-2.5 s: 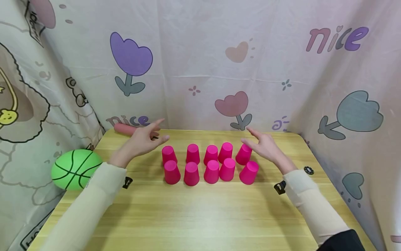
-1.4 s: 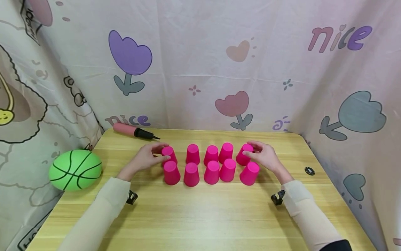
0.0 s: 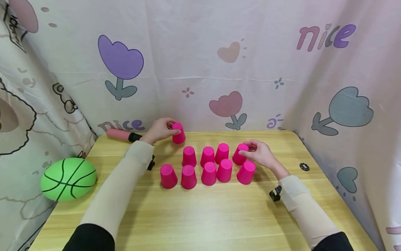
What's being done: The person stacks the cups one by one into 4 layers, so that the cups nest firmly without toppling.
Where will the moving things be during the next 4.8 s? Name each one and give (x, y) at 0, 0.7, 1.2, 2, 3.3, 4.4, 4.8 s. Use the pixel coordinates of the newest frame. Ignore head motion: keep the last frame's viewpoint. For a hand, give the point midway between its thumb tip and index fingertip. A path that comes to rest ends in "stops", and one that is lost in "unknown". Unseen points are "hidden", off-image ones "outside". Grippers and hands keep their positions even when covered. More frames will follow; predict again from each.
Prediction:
pink plastic cup: (240, 154) (240, 154) (241, 154) (241, 154) (206, 128) (198, 135) (197, 135)
left hand: (173, 128) (177, 130) (177, 129) (165, 132) (160, 170) (163, 174) (164, 174)
right hand: (238, 149) (239, 149) (239, 149) (239, 148) (201, 122) (190, 130) (191, 129)

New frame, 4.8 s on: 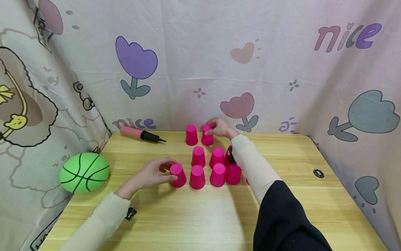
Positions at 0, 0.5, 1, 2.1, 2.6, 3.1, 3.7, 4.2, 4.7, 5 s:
pink plastic cup: (177, 175) (174, 159) (176, 141) (178, 137) stops
pink plastic cup: (256, 176) (256, 176) (256, 176) (257, 176) (257, 176) (257, 176) (256, 160) (246, 142) (231, 135) (225, 135)
left hand: (173, 173) (169, 154) (170, 137) (172, 132) (172, 132) (172, 131) (172, 130) (184, 141) (191, 151) (193, 152)
right hand: (201, 129) (215, 122) (234, 134) (255, 169) (256, 172) (256, 173) (255, 155) (243, 137) (228, 130) (222, 130)

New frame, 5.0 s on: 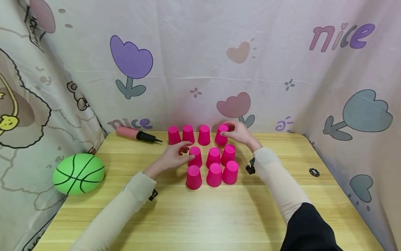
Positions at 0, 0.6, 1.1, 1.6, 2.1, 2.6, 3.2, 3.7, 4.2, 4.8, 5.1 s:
pink plastic cup: (195, 155) (195, 156) (195, 155) (189, 149) (181, 129) (180, 123) (179, 122) stops
pink plastic cup: (229, 153) (229, 153) (229, 153) (229, 153) (229, 153) (229, 154) (228, 154) (228, 153) (228, 152) (222, 135) (218, 127)
left hand: (189, 152) (190, 153) (191, 154) (185, 144) (176, 124) (174, 118) (173, 116) (174, 115) (171, 114) (172, 126) (179, 140)
right hand: (218, 130) (216, 131) (216, 130) (223, 132) (227, 145) (227, 150) (227, 151) (227, 151) (226, 150) (221, 131) (216, 123)

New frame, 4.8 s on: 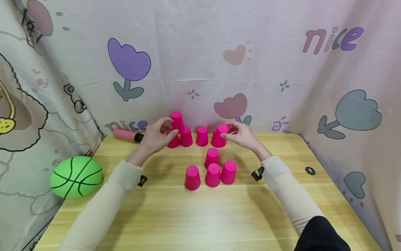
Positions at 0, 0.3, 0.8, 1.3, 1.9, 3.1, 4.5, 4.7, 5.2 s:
pink plastic cup: (220, 135) (216, 128) (212, 123) stops
pink plastic cup: (192, 178) (192, 178) (192, 178) (192, 178) (193, 177) (190, 134) (194, 121) stops
left hand: (170, 127) (177, 141) (186, 162) (189, 171) (190, 176) (188, 130) (189, 117) stops
right hand: (219, 131) (214, 124) (210, 119) (209, 117) (208, 116) (221, 139) (225, 169) stops

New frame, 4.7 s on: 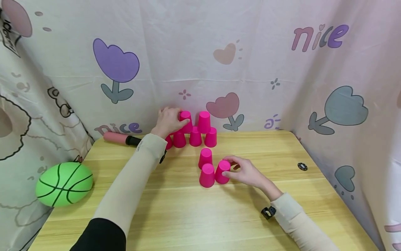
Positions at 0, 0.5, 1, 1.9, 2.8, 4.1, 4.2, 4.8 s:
pink plastic cup: (222, 172) (222, 172) (225, 166) (217, 119) (201, 105) (194, 104) stops
pink plastic cup: (207, 175) (207, 175) (207, 175) (207, 175) (207, 176) (204, 175) (202, 173) (183, 150)
left hand: (181, 117) (181, 117) (178, 117) (188, 155) (205, 177) (202, 174) (200, 173) (180, 147)
right hand: (219, 169) (219, 169) (221, 163) (215, 113) (196, 98) (190, 96) (192, 96) (205, 111)

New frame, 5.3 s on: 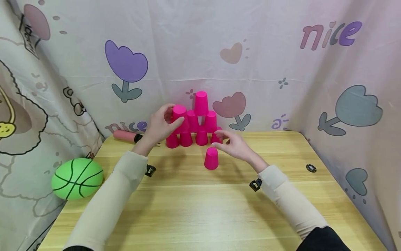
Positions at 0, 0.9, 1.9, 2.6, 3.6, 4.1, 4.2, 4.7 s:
pink plastic cup: (180, 119) (180, 104) stops
pink plastic cup: (211, 158) (212, 159) (211, 159) (211, 159) (211, 152) (202, 116) (199, 108) (192, 84)
left hand: (176, 113) (174, 98) (176, 98) (168, 96) (163, 129) stops
right hand: (210, 140) (208, 154) (209, 154) (208, 154) (207, 147) (199, 110) (195, 100) (187, 75)

